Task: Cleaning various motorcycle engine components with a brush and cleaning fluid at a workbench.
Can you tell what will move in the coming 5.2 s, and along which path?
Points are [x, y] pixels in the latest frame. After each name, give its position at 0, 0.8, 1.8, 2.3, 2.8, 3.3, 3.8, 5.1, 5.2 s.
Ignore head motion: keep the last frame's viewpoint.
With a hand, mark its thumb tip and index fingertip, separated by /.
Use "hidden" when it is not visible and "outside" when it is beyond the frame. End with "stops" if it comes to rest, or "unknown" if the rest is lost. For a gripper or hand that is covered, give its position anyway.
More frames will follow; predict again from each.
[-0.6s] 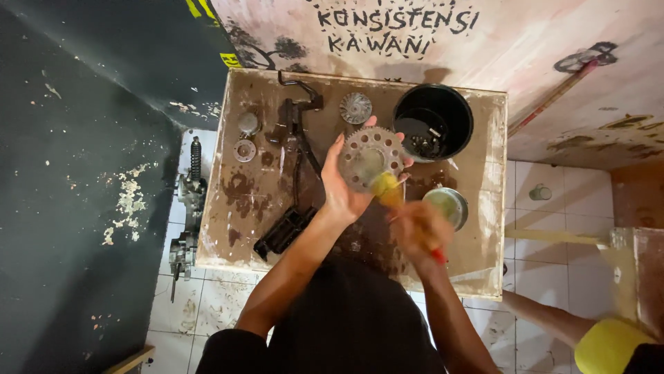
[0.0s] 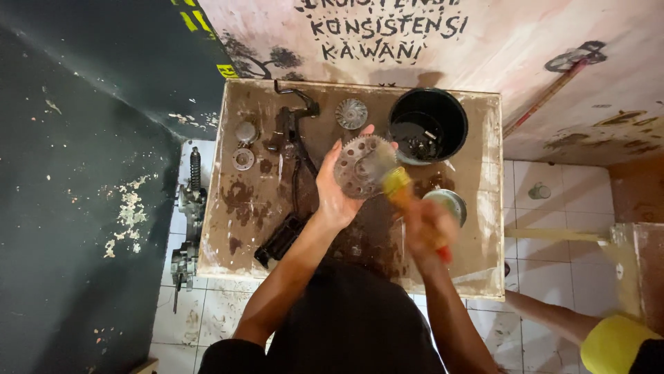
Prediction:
yellow paintbrush with red tip: [406, 198] [378, 210] [380, 212] [388, 209] [400, 200] [408, 194] [382, 214] [419, 194] [397, 208]
left hand: [338, 142]/[376, 127] [347, 147]/[389, 138] [338, 142]/[375, 129] [340, 139]/[378, 125] [340, 138]/[377, 127] [341, 139]/[377, 129] [344, 149]/[379, 138] [345, 145]/[387, 143] [347, 142]/[392, 143]
right hand: [404, 212]/[399, 213] [411, 201]/[407, 203] [376, 225]/[384, 225] [400, 214]/[398, 216] [412, 198]/[404, 206] [407, 206]/[404, 210] [392, 222]/[391, 220] [419, 204]/[414, 214] [419, 207]/[414, 216]

